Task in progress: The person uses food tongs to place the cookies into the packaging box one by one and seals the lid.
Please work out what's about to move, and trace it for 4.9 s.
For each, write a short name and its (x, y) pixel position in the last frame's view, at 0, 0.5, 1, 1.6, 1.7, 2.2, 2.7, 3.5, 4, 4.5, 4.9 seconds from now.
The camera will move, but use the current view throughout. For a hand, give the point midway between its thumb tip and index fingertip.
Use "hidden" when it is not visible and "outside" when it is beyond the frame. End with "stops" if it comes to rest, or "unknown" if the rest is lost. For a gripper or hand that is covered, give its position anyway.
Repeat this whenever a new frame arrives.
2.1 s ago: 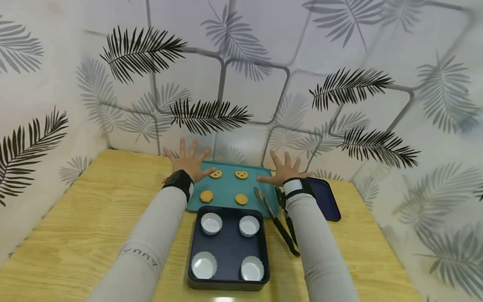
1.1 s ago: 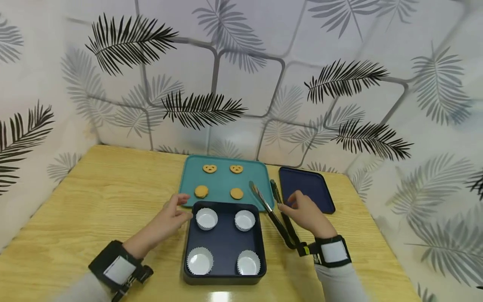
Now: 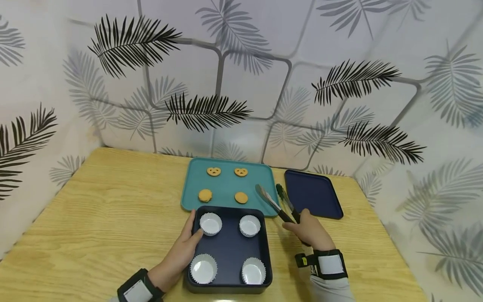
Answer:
metal tongs with black handles: (285, 211) (272, 190) (267, 187) (260, 184) (261, 184) (263, 186) (261, 200) (250, 223) (250, 224) (256, 213) (256, 197)
pretzel-shaped cookie: (241, 172) (241, 172) (241, 172) (239, 173) (239, 173) (240, 173) (228, 187) (211, 225) stops
right hand: (288, 215) (278, 195) (270, 190) (265, 188) (265, 188) (268, 190) (270, 204) (261, 222) (260, 224) (266, 213) (265, 199)

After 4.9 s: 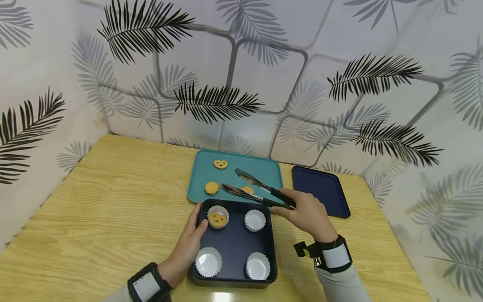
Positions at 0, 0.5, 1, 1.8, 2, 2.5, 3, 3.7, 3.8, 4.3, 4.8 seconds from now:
metal tongs with black handles: (264, 194) (253, 177) (246, 176) (246, 174) (249, 175) (275, 180) (301, 217) (298, 226) stops
pretzel-shaped cookie: (220, 164) (220, 164) (220, 164) (220, 164) (223, 165) (242, 166) (260, 203) (253, 222) stops
right hand: (273, 196) (262, 179) (255, 178) (252, 177) (256, 177) (284, 185) (308, 217) (306, 226) stops

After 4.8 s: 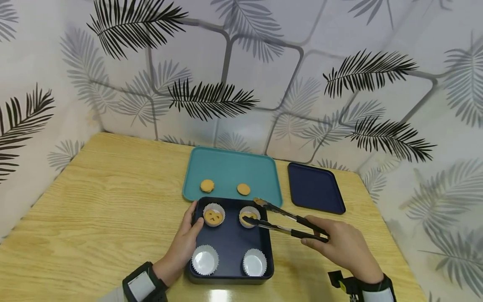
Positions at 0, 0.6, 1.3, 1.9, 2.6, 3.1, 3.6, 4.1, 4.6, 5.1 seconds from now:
metal tongs with black handles: (291, 224) (270, 197) (251, 183) (240, 188) (237, 188) (237, 189) (241, 185) (236, 188) (236, 189) (250, 187)
right hand: (299, 222) (280, 197) (259, 184) (249, 188) (248, 187) (248, 188) (252, 185) (248, 187) (247, 188) (261, 187)

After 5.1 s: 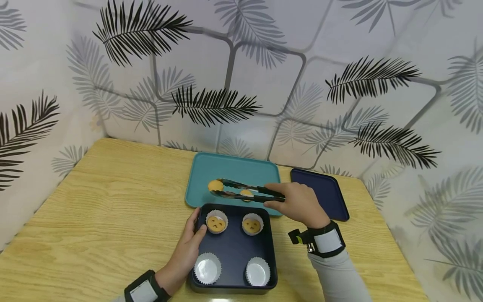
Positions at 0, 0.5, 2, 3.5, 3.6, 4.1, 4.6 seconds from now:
metal tongs with black handles: (253, 192) (266, 225) (260, 259) (282, 207) (282, 208) stops
round cookie: (216, 186) (217, 222) (212, 274) stops
right hand: (264, 192) (277, 221) (273, 248) (291, 207) (289, 208) stops

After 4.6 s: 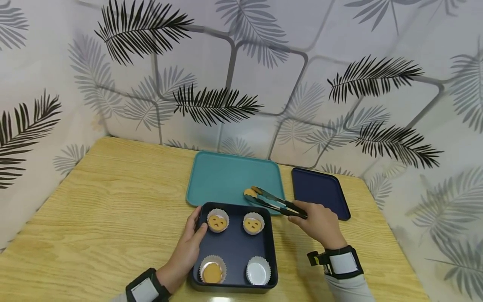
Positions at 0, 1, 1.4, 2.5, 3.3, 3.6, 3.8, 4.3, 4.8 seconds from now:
metal tongs with black handles: (280, 205) (310, 249) (324, 276) (310, 237) (295, 213) (291, 215) (290, 218) stops
round cookie: (251, 193) (260, 230) (257, 274) stops
right hand: (288, 206) (318, 245) (332, 268) (314, 236) (298, 214) (292, 221) (289, 226) (289, 225) (337, 200)

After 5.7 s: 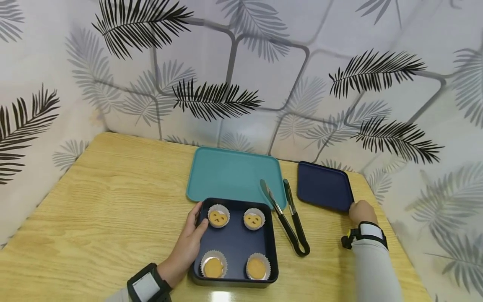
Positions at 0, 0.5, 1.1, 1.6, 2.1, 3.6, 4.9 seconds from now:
navy square box lid: (325, 187) (313, 175) (245, 246) (240, 221) (240, 242) (234, 236) hidden
right hand: (348, 204) (336, 201) (294, 227) (276, 222) (272, 223) (266, 204) unknown

